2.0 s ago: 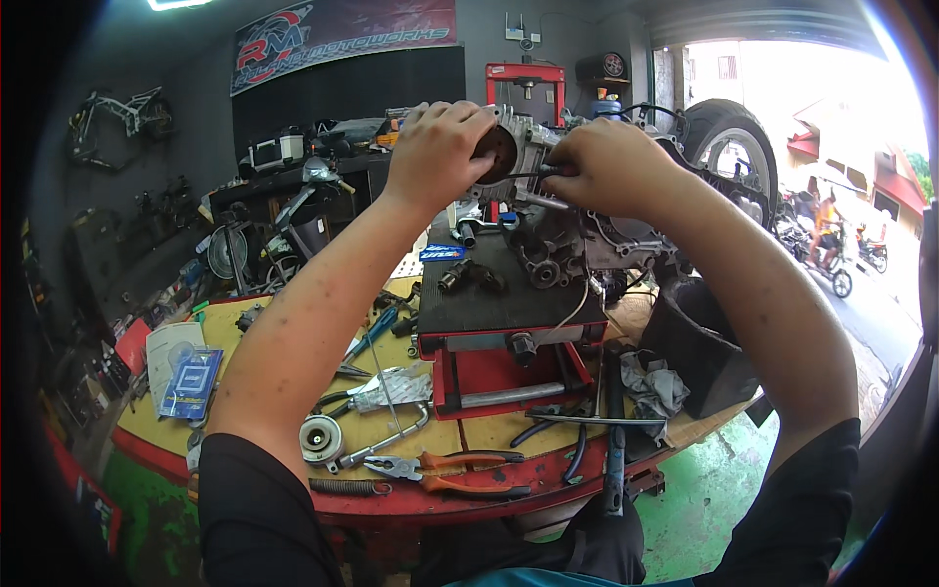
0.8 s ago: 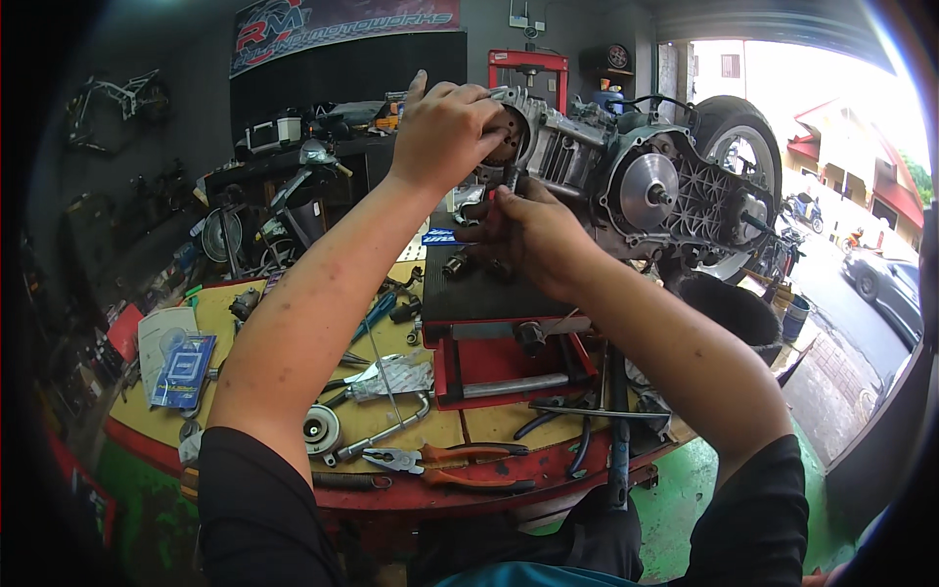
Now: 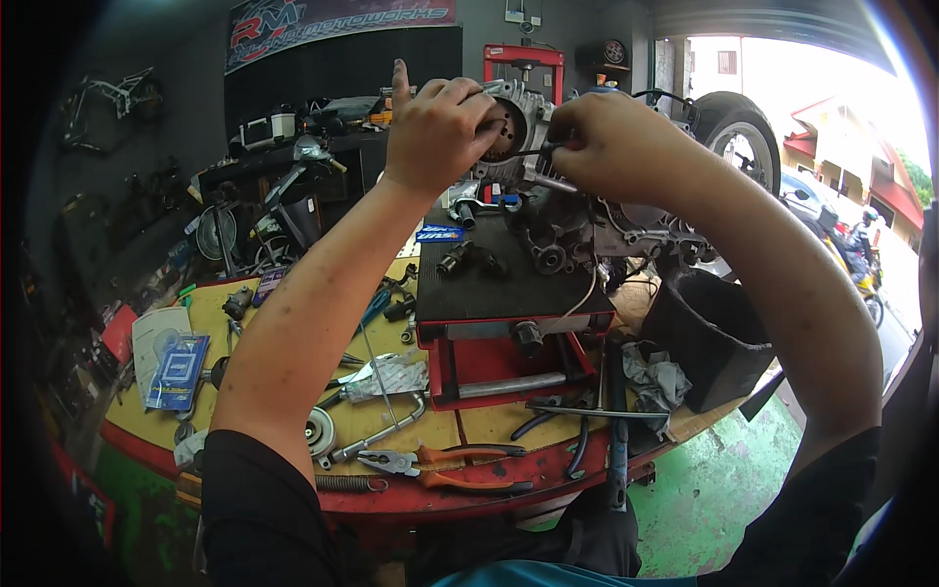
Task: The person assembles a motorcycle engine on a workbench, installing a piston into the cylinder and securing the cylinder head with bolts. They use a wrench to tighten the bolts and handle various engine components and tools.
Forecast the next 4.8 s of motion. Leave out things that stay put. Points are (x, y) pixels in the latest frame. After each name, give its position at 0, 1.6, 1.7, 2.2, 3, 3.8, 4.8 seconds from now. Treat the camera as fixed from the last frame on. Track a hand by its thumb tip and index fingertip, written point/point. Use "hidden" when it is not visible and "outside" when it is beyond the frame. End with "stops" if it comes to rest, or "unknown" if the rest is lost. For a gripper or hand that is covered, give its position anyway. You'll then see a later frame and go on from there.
screwdriver with black and red handle: (544, 148) (570, 152) (570, 151) (570, 152) (567, 126) (515, 138) (549, 110)
left hand: (491, 126)/(486, 107) (491, 137)/(472, 140) (492, 136)/(473, 140) (490, 133)/(478, 91) (496, 140)/(424, 93) (496, 139)/(440, 109) (488, 138)/(452, 108)
right hand: (566, 158)/(568, 148) (568, 164)/(585, 161) (568, 163)/(584, 158) (566, 162)/(587, 155) (590, 137)/(594, 125) (525, 145)/(535, 155) (549, 115)/(560, 128)

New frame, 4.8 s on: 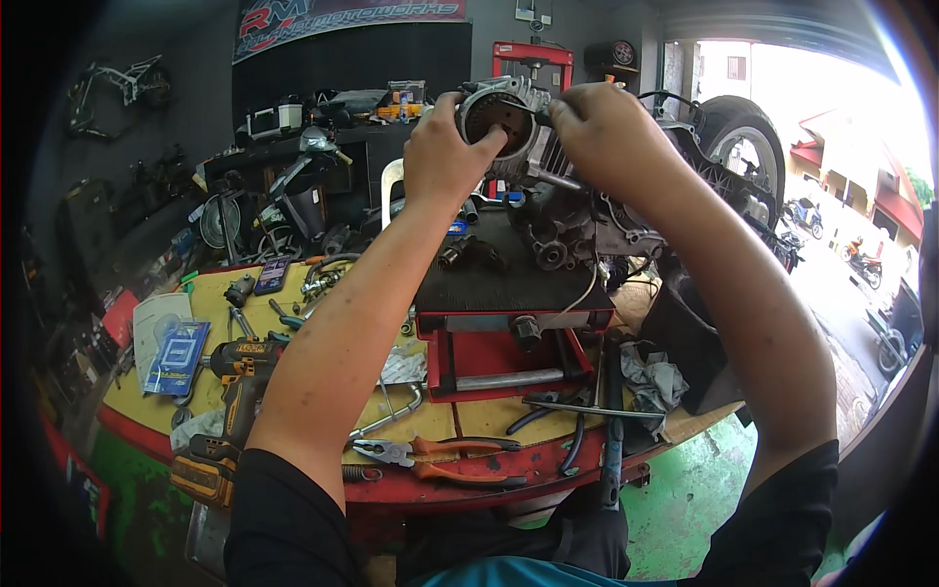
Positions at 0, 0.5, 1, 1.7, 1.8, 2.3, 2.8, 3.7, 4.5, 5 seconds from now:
screwdriver with black and red handle: (556, 106) (553, 126) (559, 131) (576, 146) (570, 150) (559, 158) (554, 143) (565, 134) (556, 135) (554, 141)
right hand: (555, 111)/(566, 124) (576, 162)/(578, 145) (579, 157)/(584, 152) (587, 153)/(593, 156) (584, 156)/(593, 162) (569, 167)/(579, 168) (575, 157)/(580, 159) (577, 142)/(586, 142) (566, 137)/(577, 141) (571, 155)/(587, 152)

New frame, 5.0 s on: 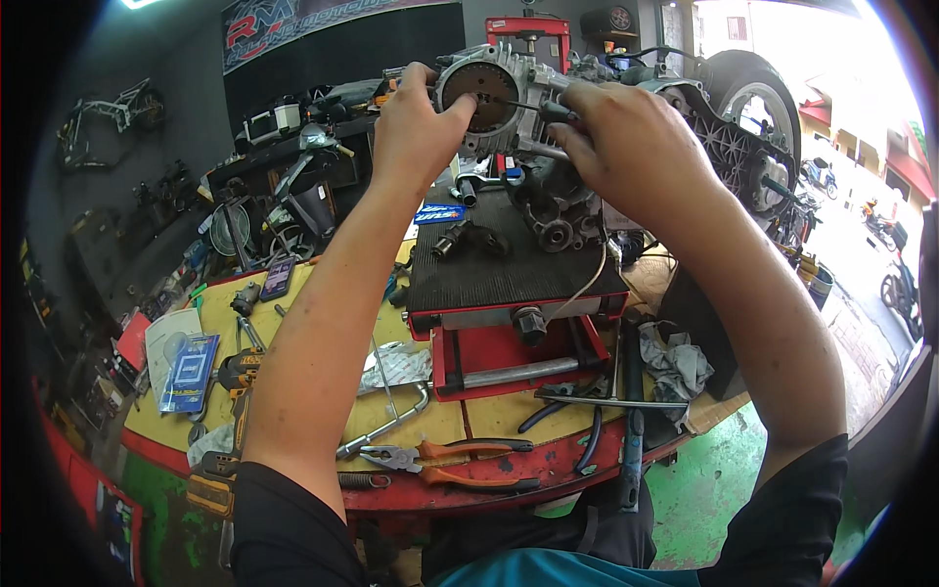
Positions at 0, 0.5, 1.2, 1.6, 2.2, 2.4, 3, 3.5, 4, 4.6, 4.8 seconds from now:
screwdriver with black and red handle: (543, 109) (572, 114) (515, 59) (519, 58) (517, 56) (518, 56) (516, 55) (517, 58) (514, 61) (515, 66) (517, 72)
left hand: (469, 97)/(433, 84) (469, 97)/(433, 86) (466, 105)/(444, 59) (464, 105)/(451, 78) (467, 105)/(452, 75) (467, 105)/(455, 72) (477, 94)/(453, 70) (473, 95)/(454, 68) (471, 100)/(449, 67) stops
right hand: (563, 122)/(582, 118) (576, 131)/(593, 107) (506, 96)/(528, 67) (506, 91)/(527, 61) (504, 95)/(526, 62) (506, 99)/(521, 51) (501, 96)/(526, 61) (513, 91)/(535, 68) (510, 93)/(535, 70) (520, 98)/(533, 75) (524, 94)/(533, 75)

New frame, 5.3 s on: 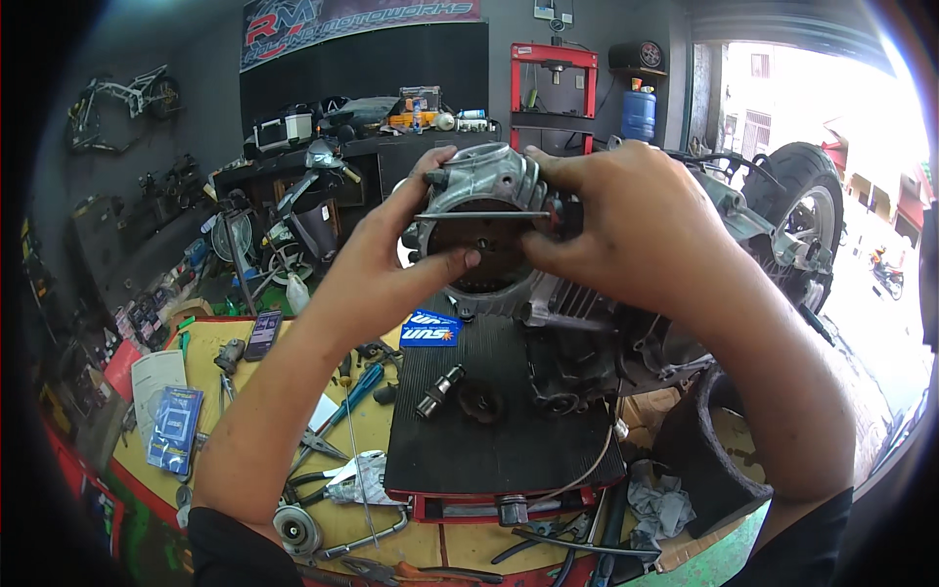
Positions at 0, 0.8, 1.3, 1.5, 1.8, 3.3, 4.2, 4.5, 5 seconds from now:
screwdriver with black and red handle: (549, 216) (563, 199) (548, 190) (546, 192) (545, 190) (542, 184) (614, 145) (610, 161) (709, 206)
brown toothed cam sprocket: (483, 248) (493, 232) (487, 222) (486, 224) (485, 221) (488, 217) (498, 208) (505, 206) (509, 208)
left hand: (474, 259)/(458, 151) (476, 238)/(458, 146) (487, 237)/(443, 143) (484, 229)/(442, 144) (471, 233)/(448, 147) (469, 224)/(448, 141) (487, 217)/(456, 142) (491, 218)/(463, 144) (499, 216)/(472, 137)
right hand: (547, 238)/(566, 200) (536, 238)/(551, 165) (519, 241)/(553, 171) (520, 242)/(555, 173) (529, 242)/(560, 183) (529, 221)/(559, 173) (557, 171)/(580, 179) (559, 196)/(579, 166) (640, 263)/(673, 208)

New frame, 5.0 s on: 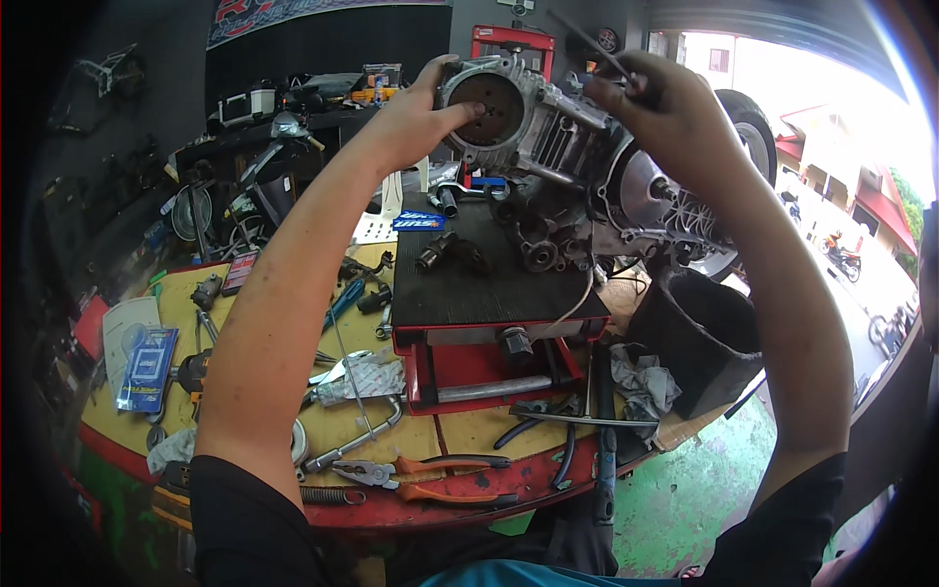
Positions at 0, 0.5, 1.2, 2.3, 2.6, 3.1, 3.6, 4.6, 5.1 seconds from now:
screwdriver with black and red handle: (629, 78) (554, 417) hidden hidden hidden hidden hidden hidden hidden
brown toothed cam sprocket: (486, 110) (474, 110) (457, 137) hidden hidden hidden hidden hidden hidden
left hand: (480, 110)/(458, 62) (463, 116)/(452, 61) (456, 129)/(442, 71) (450, 180)/(431, 116) (459, 204)/(431, 139) (374, 261)/(342, 191) (367, 252)/(338, 191) (443, 189)/(419, 121) (454, 171)/(439, 94)
right hand: (587, 105)/(608, 90) (575, 450)/(566, 404) (539, 466)/(500, 445) (748, 356)/(753, 295) (787, 167)/(781, 122) (756, 120)/(752, 131) (751, 107)/(750, 121) unknown

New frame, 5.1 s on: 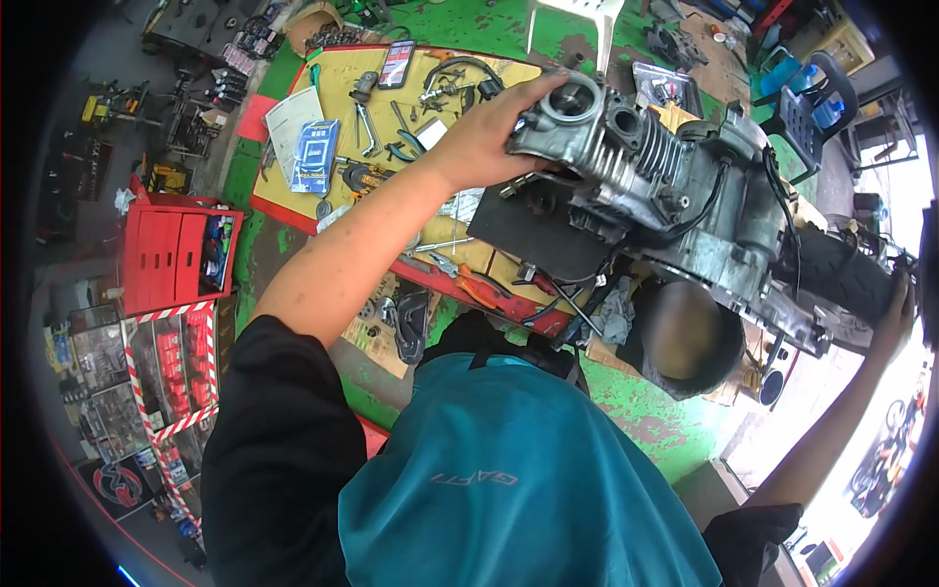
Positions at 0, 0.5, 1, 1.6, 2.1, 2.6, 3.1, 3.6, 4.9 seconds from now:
brown toothed cam sprocket: hidden (585, 170) (575, 167) (564, 152) (558, 145) (566, 172) (566, 172) hidden hidden
dark round metal plate with hub: (545, 204) (545, 204) (534, 247) (514, 319) (518, 396) (537, 209) (547, 162) (558, 162) (561, 166)
left hand: (548, 164)/(566, 76) (566, 165)/(587, 81) (545, 178)/(586, 77) (543, 167)/(580, 65) (546, 147)/(560, 50) (506, 179)/(508, 96) (531, 157)/(534, 89) (530, 147)/(564, 158) (546, 154)/(575, 155)
right hand: (905, 278)/(905, 270) (570, 273)/(584, 259) (548, 219)/(564, 199) (513, 316)/(527, 322) (515, 376)/(554, 406) (530, 211)/(559, 211) (541, 164)/(569, 166) (544, 169)/(573, 173) (543, 168)/(556, 174)

